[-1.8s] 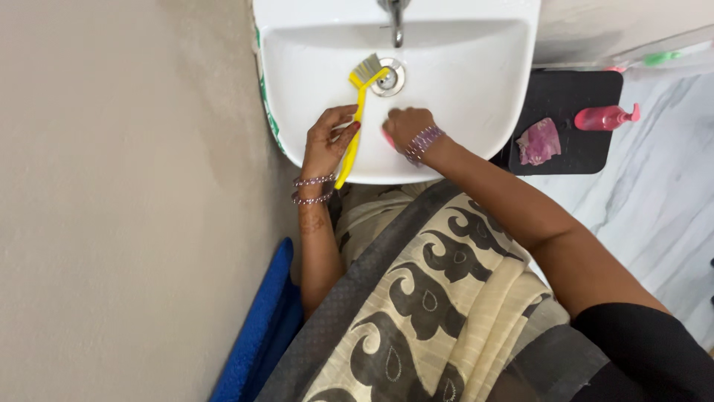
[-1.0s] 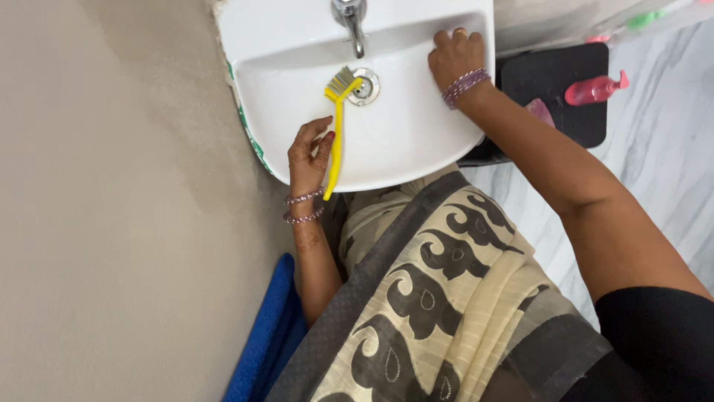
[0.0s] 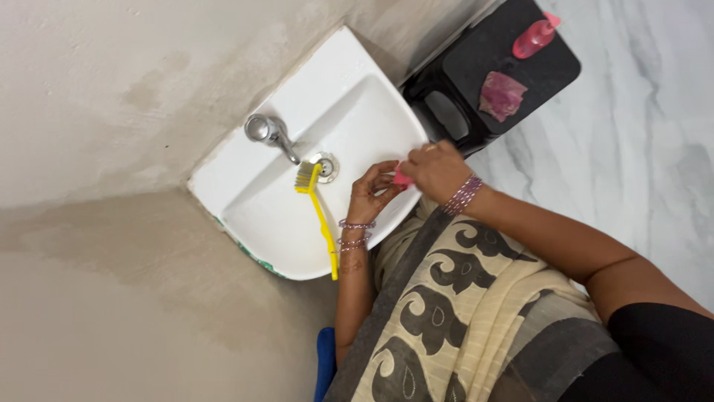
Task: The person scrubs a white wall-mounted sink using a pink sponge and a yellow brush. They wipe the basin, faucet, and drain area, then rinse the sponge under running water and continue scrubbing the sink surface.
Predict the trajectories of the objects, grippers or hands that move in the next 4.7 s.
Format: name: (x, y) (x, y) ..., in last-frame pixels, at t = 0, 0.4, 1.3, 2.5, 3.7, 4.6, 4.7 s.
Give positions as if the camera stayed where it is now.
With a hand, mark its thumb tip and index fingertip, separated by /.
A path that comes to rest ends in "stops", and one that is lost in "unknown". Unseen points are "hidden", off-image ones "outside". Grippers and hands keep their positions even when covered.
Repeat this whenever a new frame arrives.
pink sponge: (402, 175) (386, 119) (378, 72) (336, 111) (302, 117) stops
left hand: (400, 187)/(396, 165) (404, 189)/(398, 161) (397, 180)/(390, 161) (394, 176)/(385, 159) (371, 166)/(365, 154) (364, 166)/(360, 156) (363, 166)/(359, 156)
right hand: (416, 176)/(405, 169) (398, 123)/(392, 119) (392, 71)/(375, 60) (349, 106)/(329, 100) (313, 108)/(294, 110) (315, 105)/(296, 111) (321, 111)/(302, 118)

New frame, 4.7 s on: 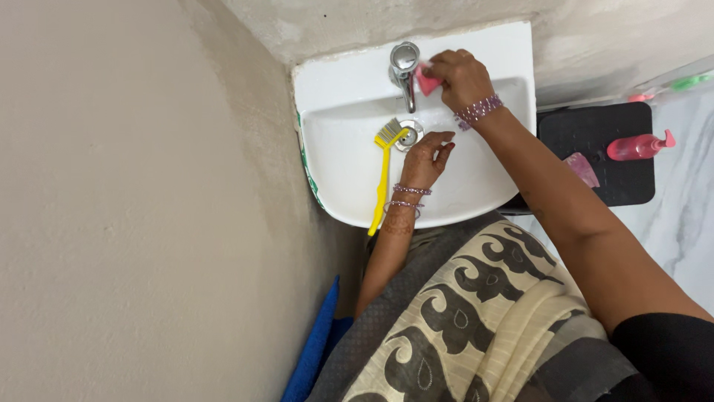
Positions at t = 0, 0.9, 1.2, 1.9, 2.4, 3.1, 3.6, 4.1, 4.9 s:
pink sponge: (427, 78) (438, 89) (438, 90) (439, 110) (433, 134) (439, 140) stops
left hand: (450, 146)/(453, 135) (446, 152)/(446, 141) (447, 156)/(448, 147) (446, 161)/(448, 152) (422, 155)/(427, 145) (421, 150)/(426, 123) (451, 146)/(434, 120) (446, 143)/(425, 114) (423, 138)/(426, 123)
right hand: (446, 78)/(428, 74) (445, 96)/(438, 86) (446, 96)/(439, 87) (445, 114)/(447, 115) (448, 136)/(431, 134) (448, 125)/(441, 127) (451, 118)/(446, 120) (454, 122)/(453, 118) (456, 132)/(451, 125)

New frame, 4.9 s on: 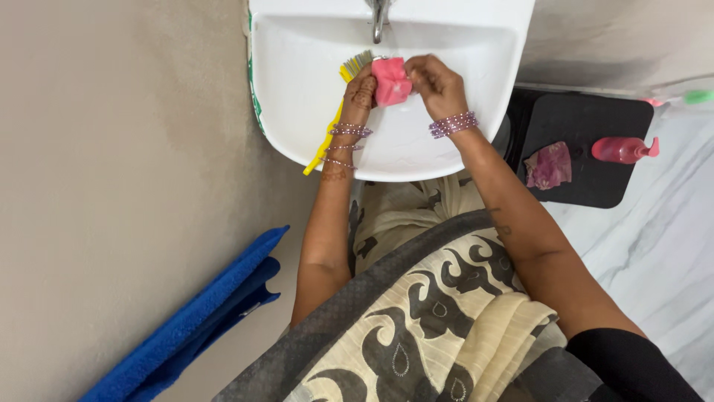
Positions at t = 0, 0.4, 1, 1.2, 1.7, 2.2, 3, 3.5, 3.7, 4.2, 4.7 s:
pink sponge: (392, 82) (390, 82) (393, 81) (395, 82) (396, 84) (396, 76) (403, 101) (394, 123) (399, 136) (418, 128) (420, 127)
left hand: (372, 75)/(381, 60) (380, 75)/(387, 67) (372, 69)/(383, 67) (387, 80)/(380, 63) (387, 96)/(382, 52) (386, 84)/(382, 53) (375, 85)/(384, 66) (374, 80)/(378, 60) (380, 91)/(387, 73) (396, 100)/(396, 89) (396, 99)/(396, 91)
right hand: (408, 75)/(404, 66) (403, 95)/(408, 84) (404, 93)/(411, 86) (404, 93)/(407, 74) (403, 81)/(409, 63) (402, 78)/(413, 48) (409, 107)/(394, 84) (397, 127)/(387, 114) (404, 137)/(397, 124) (426, 127)/(416, 118) (423, 132)/(416, 119)

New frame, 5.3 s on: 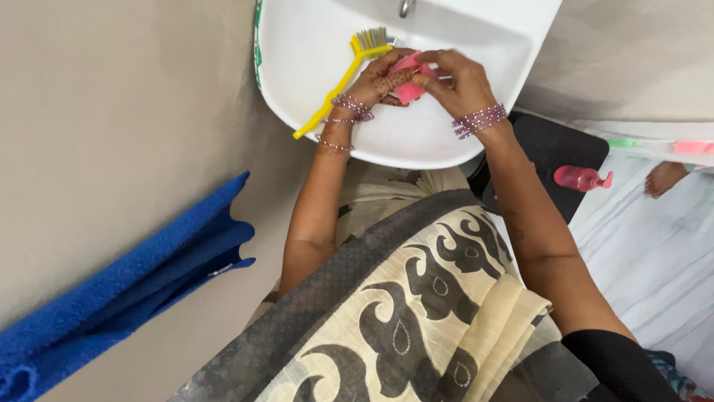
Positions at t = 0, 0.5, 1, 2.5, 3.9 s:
pink sponge: (409, 78) (424, 47) (421, 44) (426, 51) (423, 62)
left hand: (411, 74)/(414, 53) (412, 33)/(417, 30) (410, 31)/(410, 26) (414, 50)/(412, 36) (414, 50)/(415, 38)

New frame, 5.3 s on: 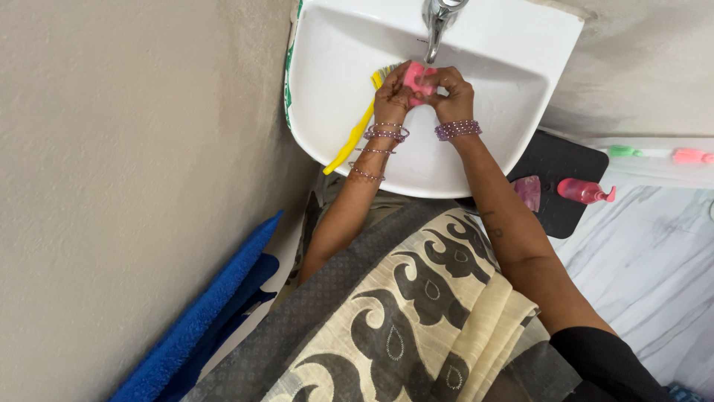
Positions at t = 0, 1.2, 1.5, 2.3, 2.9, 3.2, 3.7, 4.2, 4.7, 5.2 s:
left hand: (411, 84)/(410, 61) (407, 88)/(412, 72) (415, 78)/(417, 71) (420, 92)/(409, 65) (418, 77)/(416, 73) (415, 83)/(414, 65) (419, 92)/(416, 77) (422, 79)/(416, 67) (415, 80)/(416, 70) (408, 78)/(407, 62)
right hand: (419, 93)/(422, 80) (421, 89)/(425, 80) (433, 83)/(432, 80) (417, 90)/(425, 60) (435, 71)/(430, 64) (419, 83)/(425, 63) (432, 89)/(430, 72) (433, 78)/(425, 69) (438, 60)/(428, 72) (433, 64)/(424, 59)

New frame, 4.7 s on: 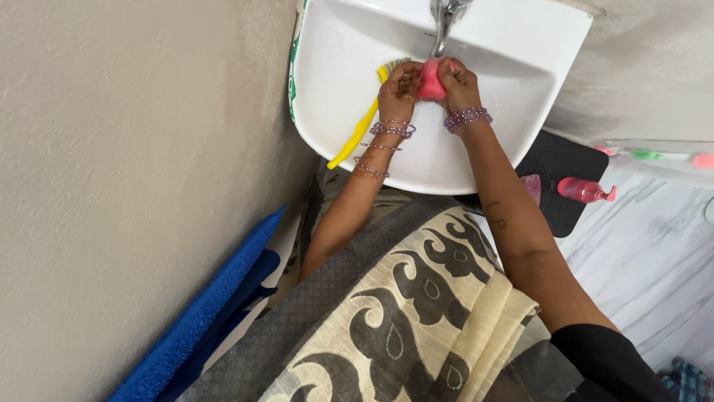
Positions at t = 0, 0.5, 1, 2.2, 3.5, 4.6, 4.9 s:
left hand: (420, 77)/(422, 67) (414, 74)/(413, 58) (403, 64)/(404, 57) (386, 59)/(397, 55) (420, 65)/(432, 69) (435, 88)/(440, 85) (435, 88)/(440, 85)
right hand: (445, 57)/(434, 69) (440, 60)/(430, 56) (425, 81)/(430, 64) (412, 70)/(412, 56) (429, 60)/(429, 92) (454, 78)/(452, 114) (456, 81)/(452, 112)

